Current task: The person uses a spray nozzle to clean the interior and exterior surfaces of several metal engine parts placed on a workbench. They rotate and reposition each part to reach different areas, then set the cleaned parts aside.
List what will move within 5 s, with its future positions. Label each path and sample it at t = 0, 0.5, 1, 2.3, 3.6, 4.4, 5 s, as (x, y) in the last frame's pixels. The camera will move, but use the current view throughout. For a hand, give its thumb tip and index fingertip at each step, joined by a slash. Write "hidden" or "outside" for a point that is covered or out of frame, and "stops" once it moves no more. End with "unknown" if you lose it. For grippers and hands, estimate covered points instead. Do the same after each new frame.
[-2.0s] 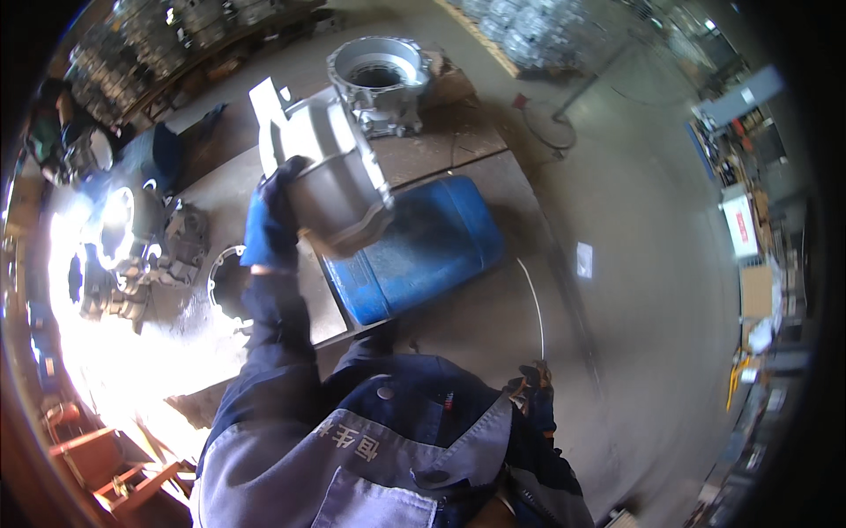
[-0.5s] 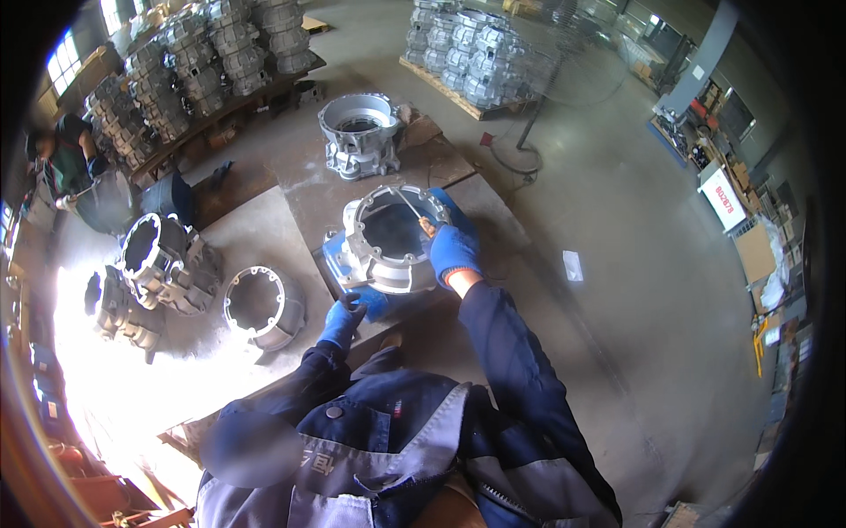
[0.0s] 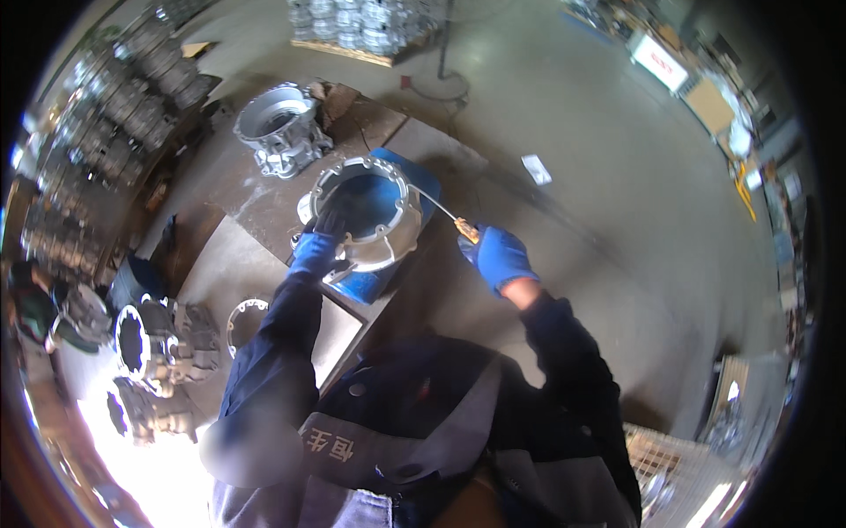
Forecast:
orange air spray gun with long nozzle: (467, 231) (483, 313) (458, 323) (464, 304) (459, 302) (457, 334) (449, 345)
left hand: (346, 264)/(343, 220) (365, 262)/(353, 233) (379, 233)/(370, 217) (376, 238)/(364, 231) (377, 219)/(371, 217) (356, 245)/(342, 232) (348, 247)/(347, 233)
right hand: (461, 239)/(473, 236) (469, 330)/(471, 328) (449, 327)/(460, 330) (451, 306)/(445, 309) (446, 304)/(445, 313) (441, 340)/(442, 340) (440, 354)/(436, 342)

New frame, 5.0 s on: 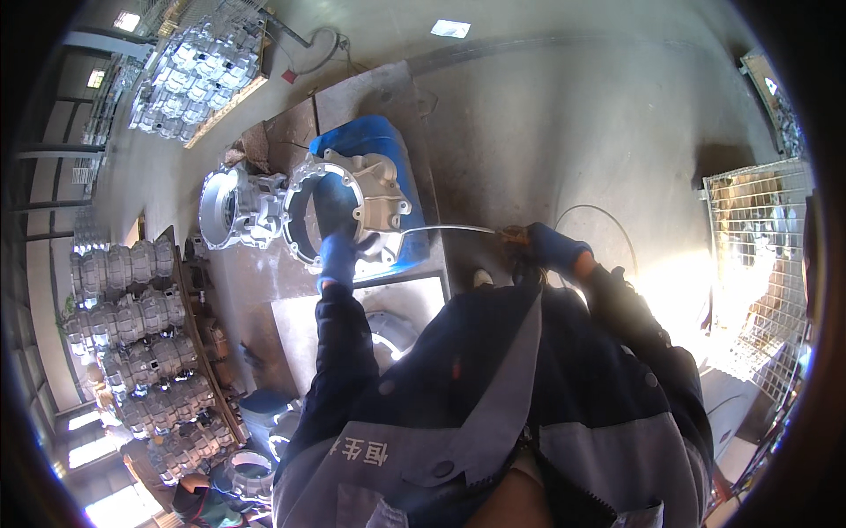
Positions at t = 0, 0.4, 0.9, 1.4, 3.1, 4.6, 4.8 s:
silver cast metal engine housing: (344, 211) (350, 208) (345, 215) (324, 237) (299, 172) (299, 181) (310, 173)
orange air spray gun with long nozzle: (513, 236) (510, 229) (511, 234) (374, 251) (518, 135) (398, 129) (421, 146)
left hand: (365, 236)/(355, 227) (382, 227)/(369, 224) (343, 223)/(342, 218) (361, 339)/(357, 335) (268, 202)/(273, 186) (259, 156)/(249, 155) (285, 122)/(272, 123)
right hand: (512, 252)/(501, 244) (502, 239)/(497, 236) (507, 251)/(511, 240) (377, 251)/(382, 241) (514, 146)/(502, 138) (396, 144)/(399, 150) (417, 151)/(416, 158)

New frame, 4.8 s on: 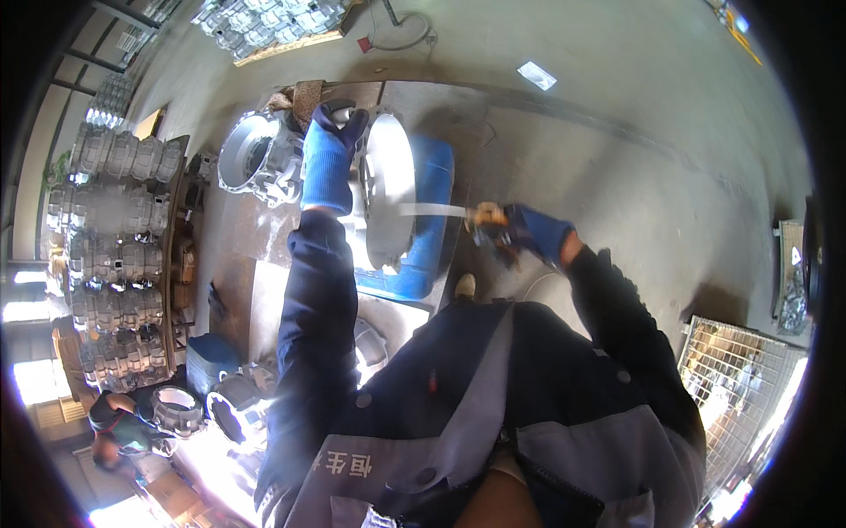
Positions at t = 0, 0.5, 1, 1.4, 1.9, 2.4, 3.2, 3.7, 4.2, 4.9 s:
orange air spray gun with long nozzle: (486, 215) (509, 250) (498, 213) (534, 287) (501, 313) (504, 288) (492, 229) (478, 220) (477, 214) (494, 218)
left hand: (362, 117)/(348, 110) (349, 114)/(340, 105) (366, 106)/(353, 91) (328, 109)/(319, 104) (336, 107)/(332, 106) (342, 103)/(333, 100) (340, 103)/(337, 96) (332, 102)/(337, 93) (327, 98)/(335, 97) (345, 103)/(347, 97)
right hand: (481, 220)/(476, 224) (505, 257)/(502, 256) (491, 217)/(492, 230) (524, 310)/(517, 286) (498, 326)/(502, 305) (489, 307)/(485, 289) (472, 252)/(471, 237) (469, 237)/(461, 220) (466, 233)/(460, 217) (472, 240)/(466, 221)

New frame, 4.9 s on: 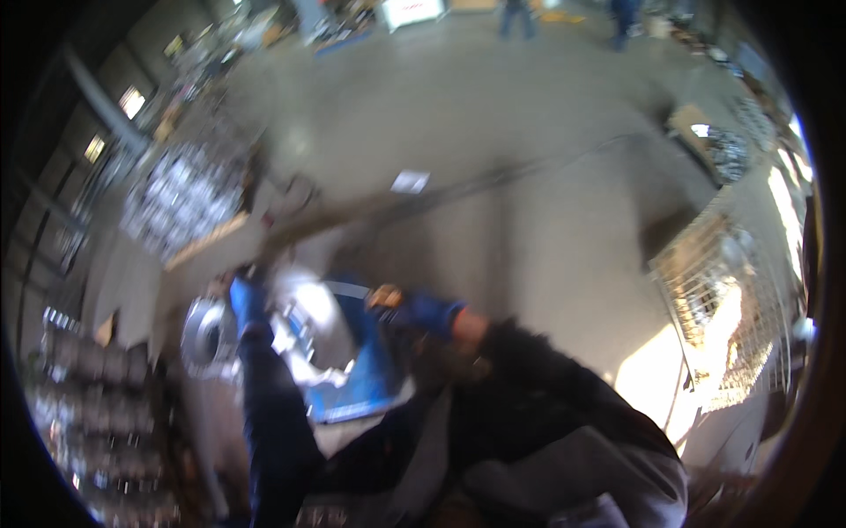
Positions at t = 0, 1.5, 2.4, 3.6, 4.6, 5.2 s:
orange air spray gun with long nozzle: (385, 297) (354, 275) (353, 272) (371, 281) (372, 292) (386, 299)
left hand: (259, 270)/(258, 265) (257, 274)/(252, 270) (251, 271)/(254, 271) (255, 277)/(247, 274) stops
right hand: (377, 320)/(369, 311) (345, 284)/(348, 292) (343, 281)/(347, 288) (360, 287)/(365, 295) (361, 298)/(364, 304) (378, 308)/(386, 317)

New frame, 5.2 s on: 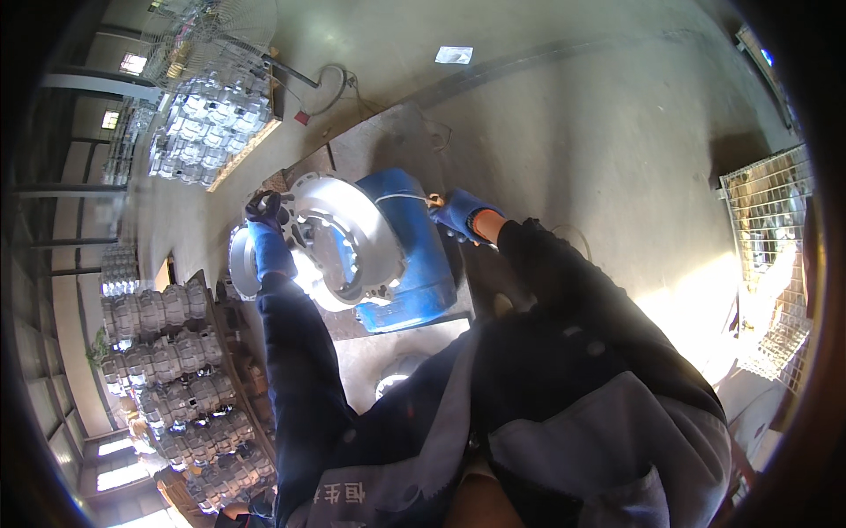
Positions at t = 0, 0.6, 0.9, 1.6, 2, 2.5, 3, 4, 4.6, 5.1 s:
orange air spray gun with long nozzle: (438, 202) (492, 275) (503, 284) (511, 294) (488, 263) (466, 258) (441, 222) (438, 209) (420, 181) (406, 177)
left hand: (276, 194)/(270, 192) (279, 182)/(274, 179) (277, 184)/(271, 179) (291, 183)/(281, 178) (289, 191)/(280, 182) (291, 188)/(281, 182) (286, 185)/(282, 181) (275, 186)/(277, 182) (277, 190)/(276, 189) (288, 189)/(282, 187)
right hand: (428, 213)/(439, 222) (487, 286)/(500, 286) (513, 304)/(503, 289) (515, 303)/(502, 282) (486, 293)/(471, 271) (460, 282)/(454, 267) (432, 250)/(433, 237) (427, 224)/(421, 219) (405, 200)/(407, 199) (395, 189)/(399, 193)

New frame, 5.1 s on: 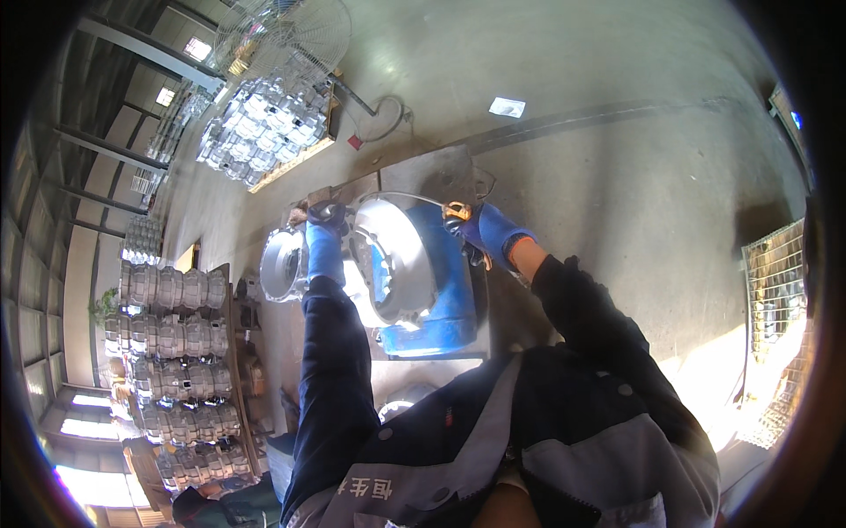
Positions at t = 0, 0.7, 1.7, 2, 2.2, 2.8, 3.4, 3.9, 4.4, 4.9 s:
silver cast metal engine housing: (382, 261) (382, 262) (380, 263) (380, 265) (379, 265) (380, 263) (377, 265) (380, 263) (377, 270) (384, 284)
orange air spray gun with long nozzle: (457, 211) (462, 210) (475, 216) (476, 219) (469, 225) (471, 221) (480, 243) (531, 286) (478, 236) (489, 184)
left hand: (342, 203)/(336, 200) (342, 205)/(333, 199) (331, 213)/(329, 207) (324, 211)/(321, 209) (323, 210)/(320, 209) (308, 211)/(326, 207) (323, 215)/(317, 208) (334, 211)/(325, 202) (321, 221)/(309, 216) (349, 302)/(338, 272)
right hand: (447, 220)/(448, 225) (450, 223)/(450, 230) (465, 224)/(471, 237) (462, 230)/(468, 243) (457, 234)/(463, 243) (460, 229)/(463, 236) (474, 252)/(482, 261) (526, 293)/(518, 294) (474, 248)/(488, 255) (484, 195)/(487, 199)

